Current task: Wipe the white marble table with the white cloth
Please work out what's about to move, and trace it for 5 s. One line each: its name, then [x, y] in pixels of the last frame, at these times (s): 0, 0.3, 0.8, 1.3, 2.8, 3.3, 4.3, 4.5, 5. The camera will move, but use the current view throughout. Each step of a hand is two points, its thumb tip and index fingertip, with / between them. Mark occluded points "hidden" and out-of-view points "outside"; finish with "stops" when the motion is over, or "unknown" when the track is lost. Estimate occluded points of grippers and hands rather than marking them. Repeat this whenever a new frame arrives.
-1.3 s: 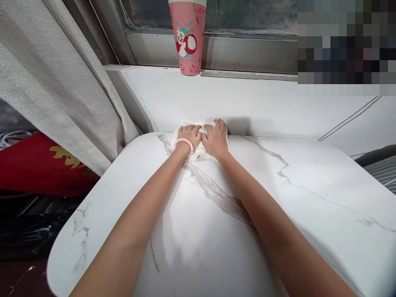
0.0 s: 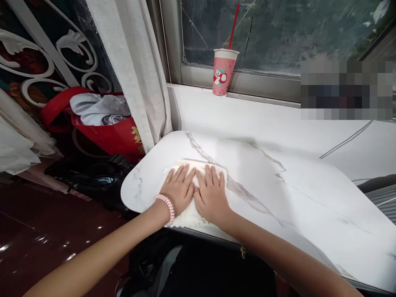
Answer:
white cloth: [194, 196] [186, 176] [188, 142] [177, 148] [214, 143] [219, 156] [249, 190] [250, 168] [269, 162]
left hand: [191, 184]/[193, 171] [184, 167]/[187, 158] [185, 134]/[188, 131] [176, 143]/[179, 137] [215, 137]/[214, 132] [218, 152]/[219, 145] [252, 183]/[249, 169] [251, 163]/[249, 153] [275, 157]/[270, 148]
right hand: [196, 188]/[196, 171] [188, 171]/[189, 158] [189, 136]/[190, 133] [179, 144]/[181, 137] [219, 138]/[215, 133] [223, 154]/[221, 147] [257, 183]/[249, 172] [256, 164]/[250, 156] [277, 157]/[271, 150]

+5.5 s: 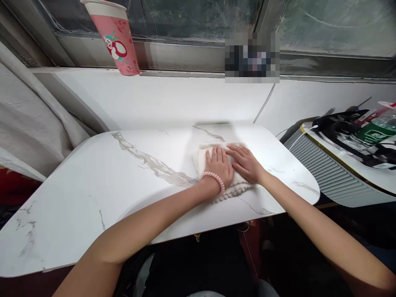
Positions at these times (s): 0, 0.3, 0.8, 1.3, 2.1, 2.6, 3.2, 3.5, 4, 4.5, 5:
white cloth: [224, 171] [243, 193] [268, 181] [240, 144] [233, 136] [239, 145] [247, 188] [231, 180] [212, 144] [209, 136] [207, 136]
left hand: [230, 164]/[223, 151] [252, 190]/[243, 170] [275, 174]/[266, 157] [245, 138]/[241, 130] [239, 130]/[235, 124] [247, 141]/[242, 133] [255, 182]/[249, 164] [242, 176]/[239, 161] [217, 139]/[217, 132] [212, 128]/[211, 123] [211, 129]/[211, 124]
right hand: [231, 162]/[222, 152] [251, 186]/[241, 171] [273, 169]/[265, 160] [245, 136]/[241, 132] [240, 129]/[237, 124] [247, 140]/[244, 133] [255, 176]/[249, 165] [243, 171]/[236, 162] [220, 136]/[214, 132] [214, 126]/[210, 123] [214, 128]/[210, 123]

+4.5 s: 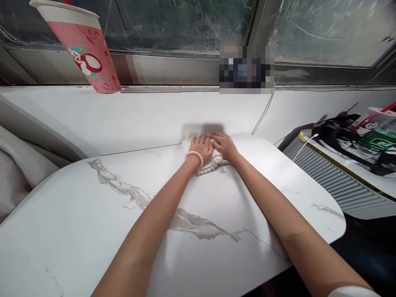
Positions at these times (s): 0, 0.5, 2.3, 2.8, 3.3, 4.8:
white cloth: [208, 153] [206, 154] [210, 164] [211, 165] [211, 165] [210, 172]
left hand: [211, 145]/[209, 139] [210, 146]/[209, 139] [209, 159]/[208, 150] [209, 158]/[208, 150] [209, 159]/[208, 150] [206, 161]/[202, 152]

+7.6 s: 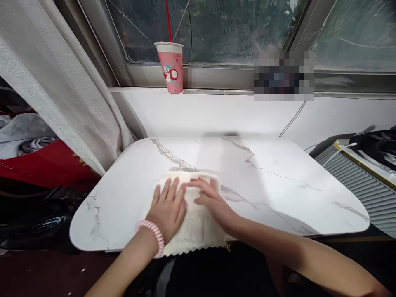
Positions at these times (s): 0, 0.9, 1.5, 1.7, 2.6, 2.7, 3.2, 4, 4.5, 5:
white cloth: [187, 213] [174, 154] [148, 154] [137, 167] [151, 158] [161, 152] [187, 148] [216, 210] [200, 150] [222, 151]
left hand: [183, 201]/[185, 187] [170, 146]/[174, 142] [145, 147]/[149, 142] [133, 159]/[137, 153] [150, 150]/[151, 145] [158, 144]/[159, 140] [186, 142]/[185, 137] [218, 202]/[221, 177] [200, 142]/[198, 138] [227, 144]/[223, 137]
right hand: [198, 197]/[184, 186] [176, 147]/[177, 143] [148, 151]/[152, 142] [135, 164]/[140, 152] [155, 154]/[152, 147] [162, 148]/[159, 142] [192, 144]/[188, 138] [224, 203]/[215, 186] [203, 141]/[199, 137] [230, 145]/[225, 139]

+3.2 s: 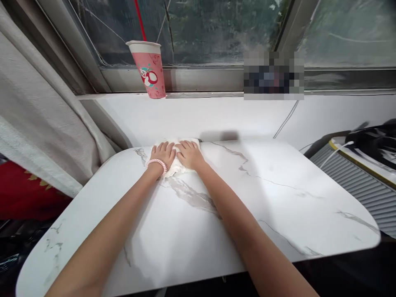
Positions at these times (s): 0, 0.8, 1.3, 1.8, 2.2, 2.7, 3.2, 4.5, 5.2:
white cloth: [175, 158] [205, 235] [189, 159] [213, 158] [215, 213] [270, 216] [237, 160] [292, 212] [252, 175]
left hand: [173, 151]/[173, 145] [209, 222]/[211, 192] [189, 150]/[187, 145] [218, 150]/[214, 143] [219, 203]/[215, 181] [281, 215]/[265, 187] [238, 150]/[237, 144] [308, 208]/[291, 185] [260, 168]/[254, 157]
right hand: [179, 153]/[175, 146] [215, 225]/[204, 204] [192, 150]/[188, 144] [221, 151]/[216, 145] [225, 207]/[216, 185] [279, 206]/[266, 191] [241, 148]/[235, 142] [300, 197]/[289, 180] [258, 161]/[251, 154]

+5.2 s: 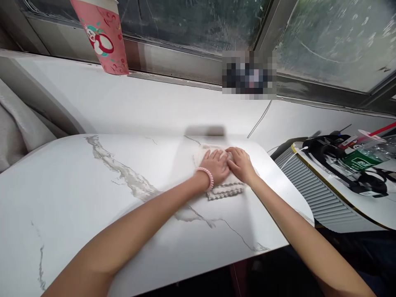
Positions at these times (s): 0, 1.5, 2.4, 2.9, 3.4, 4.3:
white cloth: [222, 172] [193, 226] [151, 159] [147, 149] [142, 162] [60, 202]
left hand: [229, 166]/[226, 155] [198, 219]/[201, 192] [152, 143]/[154, 137] [148, 133]/[149, 130] [141, 147]/[143, 141] [69, 178]/[83, 166]
right hand: [228, 159]/[224, 152] [201, 206]/[199, 185] [157, 147]/[159, 140] [153, 137]/[158, 133] [150, 150]/[154, 143] [48, 195]/[64, 176]

